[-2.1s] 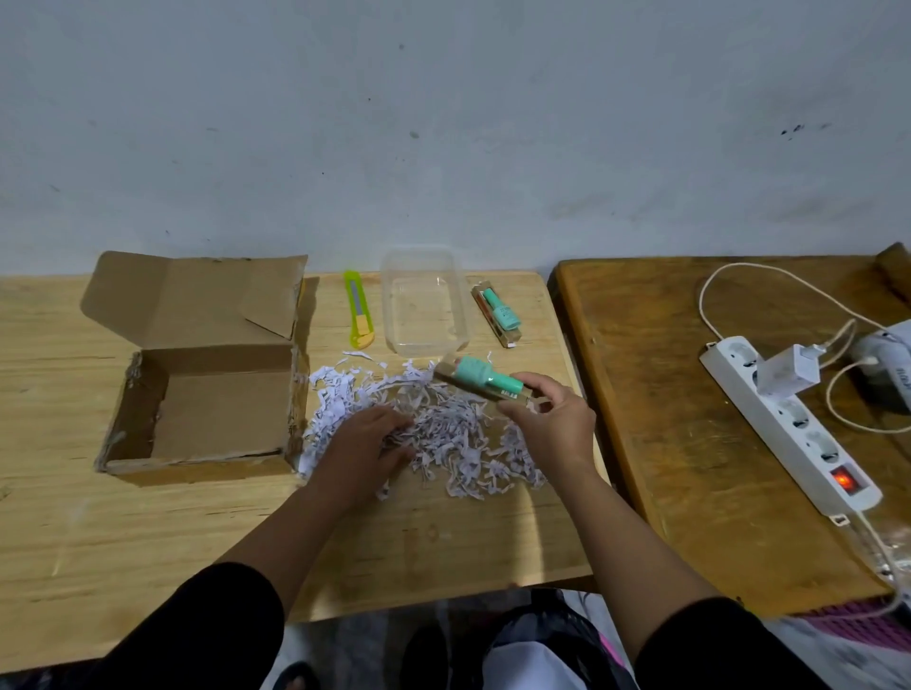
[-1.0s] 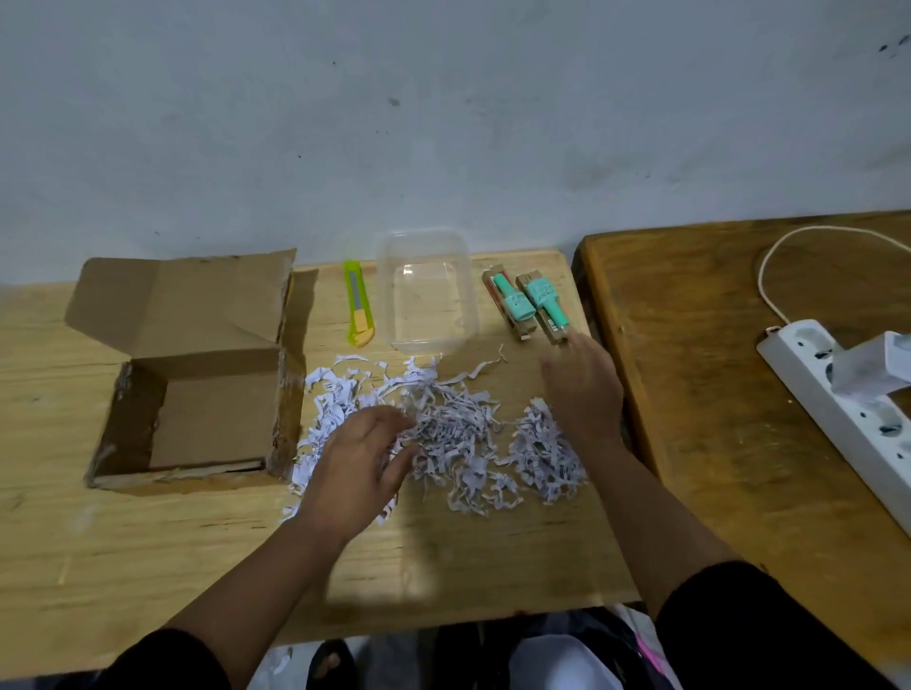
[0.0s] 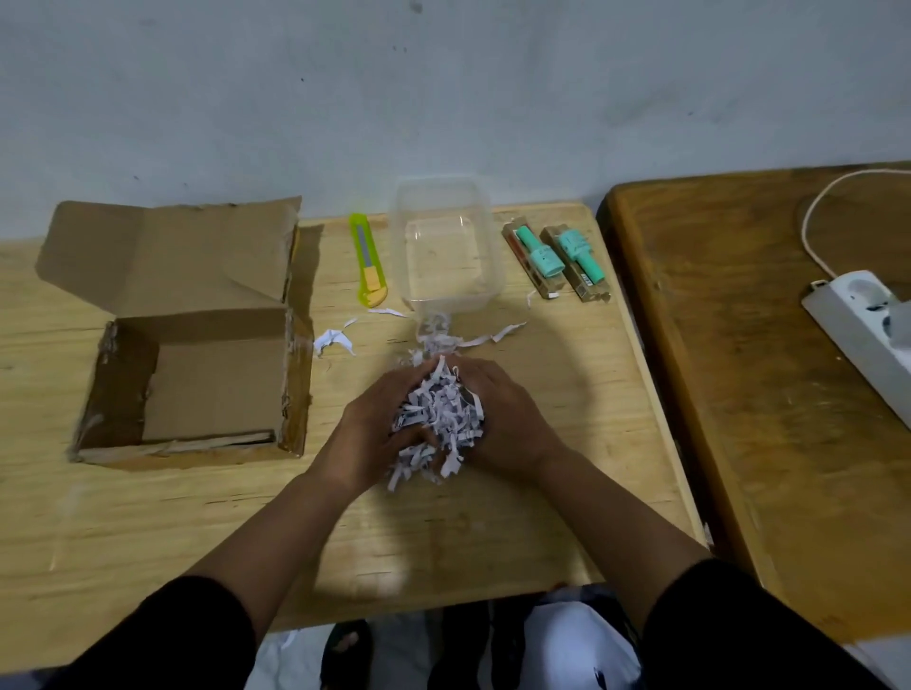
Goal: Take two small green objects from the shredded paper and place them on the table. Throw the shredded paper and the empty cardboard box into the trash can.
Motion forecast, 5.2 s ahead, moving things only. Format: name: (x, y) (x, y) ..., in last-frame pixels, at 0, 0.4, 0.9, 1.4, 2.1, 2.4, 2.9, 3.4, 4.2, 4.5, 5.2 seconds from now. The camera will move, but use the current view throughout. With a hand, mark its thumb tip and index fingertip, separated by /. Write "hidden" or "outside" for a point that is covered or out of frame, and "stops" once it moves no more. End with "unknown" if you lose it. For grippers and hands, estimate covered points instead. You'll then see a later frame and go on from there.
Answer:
pile of white shredded paper: (438, 415) (460, 423) (655, 565) (640, 668) (572, 653) stops
small bunch of white paper scraps: hidden (463, 460) (463, 460) (463, 460) (463, 460) (463, 460) (463, 460) (463, 460) (463, 460) (474, 486) (456, 475)
left hand: (445, 423)/(436, 358) (435, 433)/(438, 398) outside/(705, 628) outside outside outside (481, 530)/(436, 460) (419, 440)/(355, 374) (432, 402)/(411, 340) (466, 473)/(455, 396) (422, 458)/(409, 386)
right hand: (431, 428)/(441, 357) (444, 447)/(455, 407) outside/(720, 667) outside outside outside (546, 570)/(619, 477) (520, 400)/(561, 353) (476, 362)/(480, 321) (459, 436)/(460, 386) (441, 401)/(425, 368)

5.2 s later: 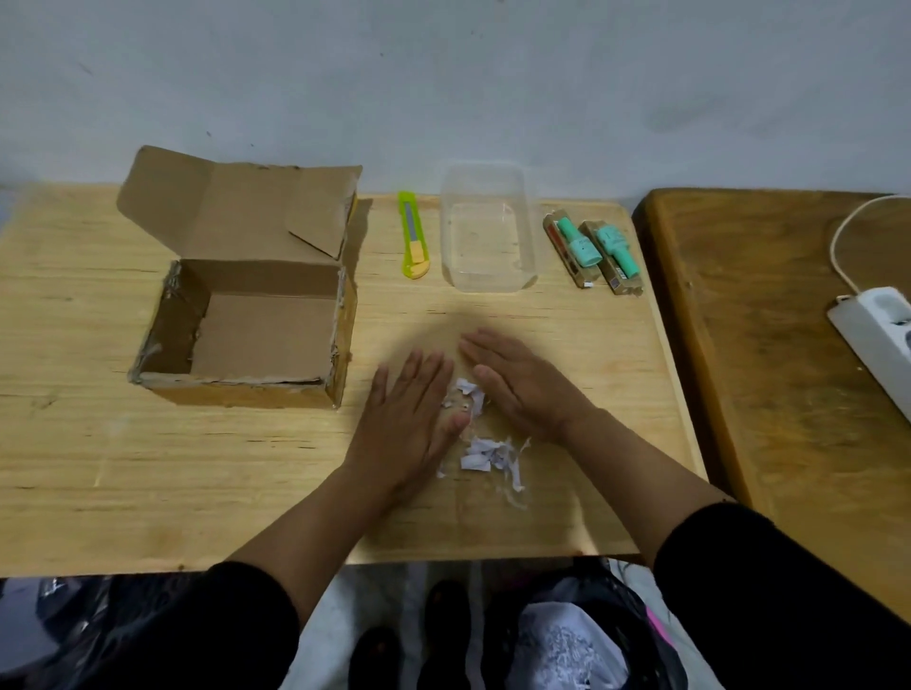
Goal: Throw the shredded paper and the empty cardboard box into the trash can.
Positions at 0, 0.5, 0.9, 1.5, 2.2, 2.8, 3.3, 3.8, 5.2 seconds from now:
small bunch of white paper scraps: (484, 441) (479, 444) (461, 405) (465, 426) (542, 456) (656, 631) hidden hidden hidden
open cardboard box: (249, 302) (249, 302) (249, 302) (249, 302) (249, 302) (249, 302) (249, 302) (249, 302) (227, 297)
left hand: (461, 414)/(447, 352) (405, 424)/(401, 369) (399, 418)/(402, 367) (396, 416)/(401, 368) (422, 440)/(416, 381) (521, 513)/(521, 454) (523, 526)/(514, 472) (462, 547)/(444, 508) (176, 360)/(154, 280)
right hand: (478, 367)/(462, 339) (440, 499)/(476, 383) (417, 419)/(447, 348) (446, 413)/(443, 407) (525, 441)/(526, 456) (642, 608)/(652, 649) outside/(681, 682) (656, 644)/(684, 584) (219, 369)/(312, 300)

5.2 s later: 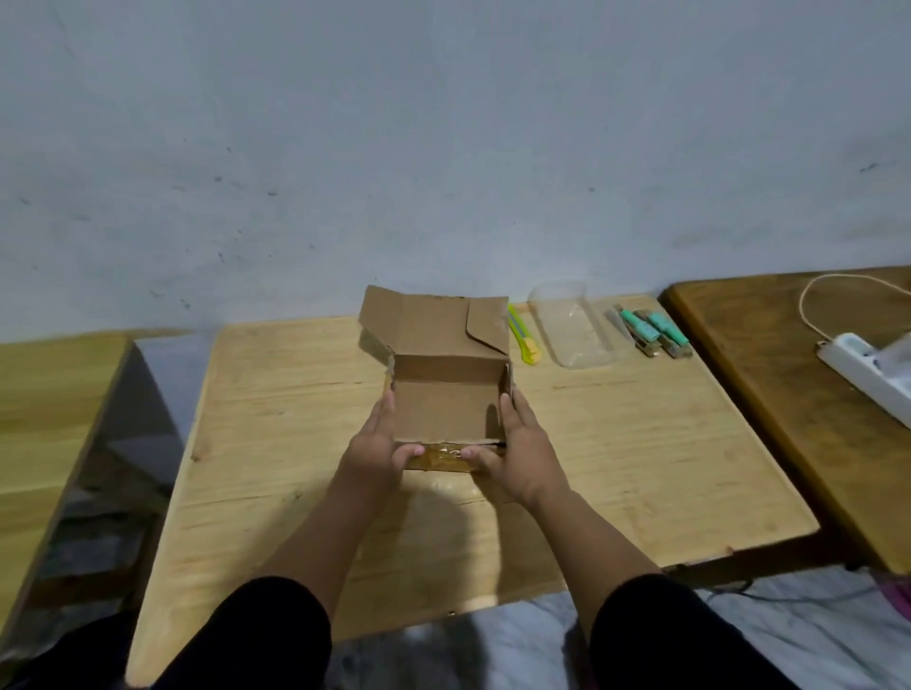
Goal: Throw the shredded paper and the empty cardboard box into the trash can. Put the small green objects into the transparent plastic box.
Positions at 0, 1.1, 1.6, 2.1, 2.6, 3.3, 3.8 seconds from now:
small green stapler: (665, 331) (665, 331) (665, 331) (665, 331) (665, 331) (665, 331) (647, 317)
open cardboard box: (447, 391) outside outside outside outside hidden hidden
left hand: (419, 442)/(389, 385) outside/(882, 672) outside/(780, 684) outside/(898, 602) outside/(872, 327) (628, 333)/(579, 287) (611, 349)/(555, 305)
right hand: (460, 443)/(506, 386) outside outside outside outside (691, 331)/(712, 302) (638, 340)/(672, 311)

